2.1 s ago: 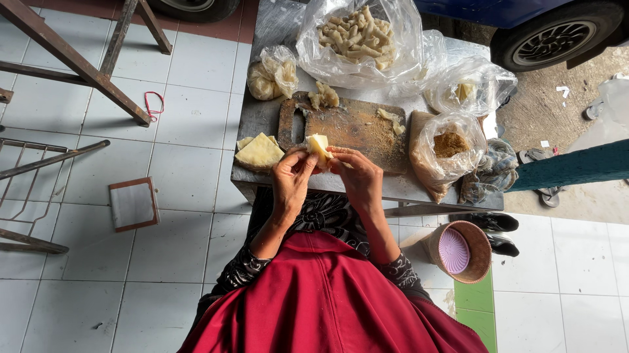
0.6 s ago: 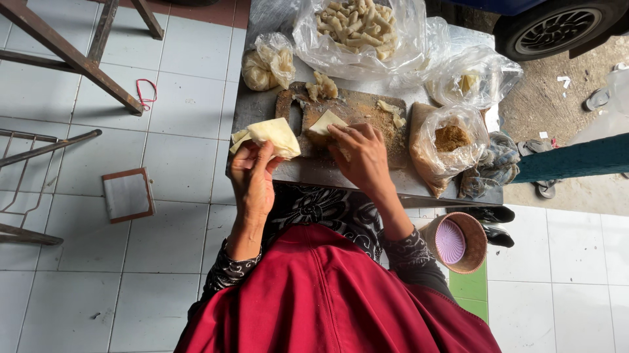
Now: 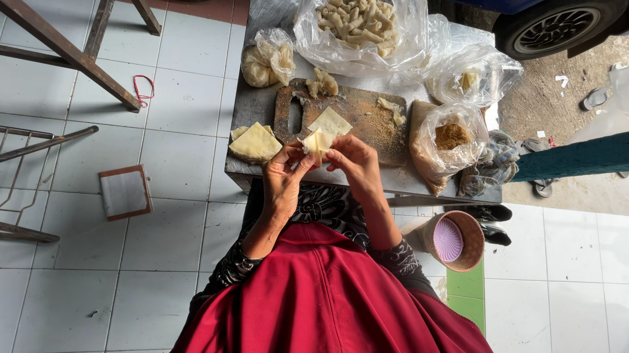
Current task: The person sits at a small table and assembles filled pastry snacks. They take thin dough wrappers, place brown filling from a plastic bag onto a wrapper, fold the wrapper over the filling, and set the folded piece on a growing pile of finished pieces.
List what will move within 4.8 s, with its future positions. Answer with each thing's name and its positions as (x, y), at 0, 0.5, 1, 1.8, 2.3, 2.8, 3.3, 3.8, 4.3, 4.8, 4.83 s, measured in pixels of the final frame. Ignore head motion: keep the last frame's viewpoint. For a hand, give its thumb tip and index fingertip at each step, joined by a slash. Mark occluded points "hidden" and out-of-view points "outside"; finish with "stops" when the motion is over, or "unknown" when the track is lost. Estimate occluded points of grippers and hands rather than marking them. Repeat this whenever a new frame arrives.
small stack of dough wrappers: (316, 145) (280, 144) (291, 146) (316, 146) (269, 139) stops
thin square dough wrapper: hidden (363, 120) (328, 137) (328, 137) (328, 137) hidden hidden hidden hidden hidden hidden
left hand: (312, 157)/(311, 149) (272, 152)/(269, 144) (287, 153)/(278, 147) (324, 155)/(319, 152) (260, 134)/(255, 123) (311, 144)/(312, 132) (329, 152)/(327, 142) (333, 151)/(330, 137) (335, 149)/(332, 143) (337, 148)/(334, 138) (337, 149)/(334, 138)
right hand: (329, 154)/(329, 147) (360, 128)/(360, 125) (331, 153)/(331, 138) (331, 158)/(329, 151) (348, 142)/(349, 135) (332, 157)/(336, 138) (341, 99)/(317, 82) (360, 94)/(330, 92) (367, 96)/(328, 80) (347, 77)/(323, 65) (348, 77)/(323, 67)

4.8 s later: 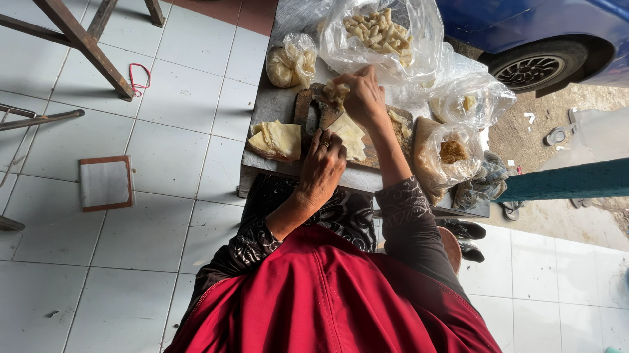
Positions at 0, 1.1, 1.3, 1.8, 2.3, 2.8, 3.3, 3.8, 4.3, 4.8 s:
plastic bag of brown filling: (449, 156) (449, 156) (449, 156) (449, 156) (449, 156) (449, 156) (449, 156) (449, 156) (449, 156) (433, 152)
left hand: (337, 156)/(335, 145) (332, 159)/(331, 145) (330, 161)/(330, 141) (334, 147)/(329, 146) (330, 150)/(329, 147) (337, 150)/(330, 148) (335, 151)/(329, 151) (323, 148)/(319, 147) (312, 138)/(301, 140) (311, 139)/(304, 134)
right hand: (355, 89)/(331, 77) (363, 107)/(338, 110) (377, 122)/(349, 125) (369, 142)/(347, 129) (362, 122)/(339, 109) (362, 137)/(336, 125) (385, 132)/(344, 121) (354, 149)/(340, 130) (429, 196)/(460, 176) (414, 180)/(438, 172)

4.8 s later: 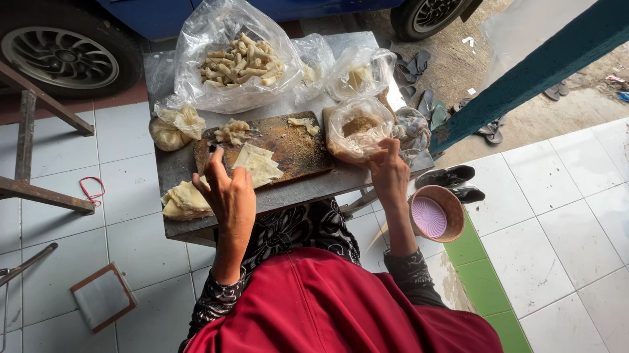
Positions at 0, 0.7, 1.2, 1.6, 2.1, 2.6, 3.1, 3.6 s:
left hand: (252, 173)/(242, 172) (300, 147)/(289, 137) (335, 121)/(334, 121) (329, 120)/(330, 116) (347, 147)/(332, 117) (269, 143)/(270, 146) (264, 179)/(253, 175) (262, 179)/(257, 178)
right hand: (369, 160)/(383, 143) (395, 123)/(404, 105) (367, 118)/(381, 98) (367, 151)/(363, 137) (364, 118)/(369, 99) (367, 131)/(372, 115) (295, 153)/(302, 133) (282, 167)/(289, 151)

